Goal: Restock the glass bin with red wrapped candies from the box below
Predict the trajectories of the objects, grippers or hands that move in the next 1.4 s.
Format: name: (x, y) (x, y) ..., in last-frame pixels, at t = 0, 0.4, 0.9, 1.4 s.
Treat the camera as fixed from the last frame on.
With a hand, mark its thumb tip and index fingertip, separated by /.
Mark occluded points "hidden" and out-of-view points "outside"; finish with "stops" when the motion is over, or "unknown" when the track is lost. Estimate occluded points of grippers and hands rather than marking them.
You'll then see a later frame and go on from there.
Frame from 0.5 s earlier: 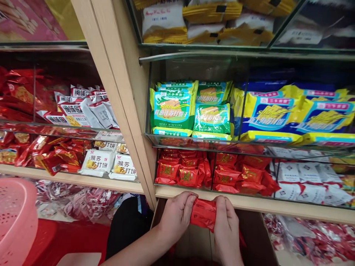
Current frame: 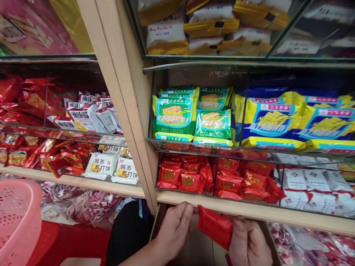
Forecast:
red wrapped candy with gold print: (215, 226) (201, 224) (197, 211) (196, 205)
left hand: (192, 204)/(198, 217) (208, 228)/(201, 207) (196, 218)/(187, 190) (187, 217)/(185, 197)
right hand: (232, 221)/(227, 228) (205, 244)/(208, 252) (206, 223)/(214, 202) (202, 207)/(208, 194)

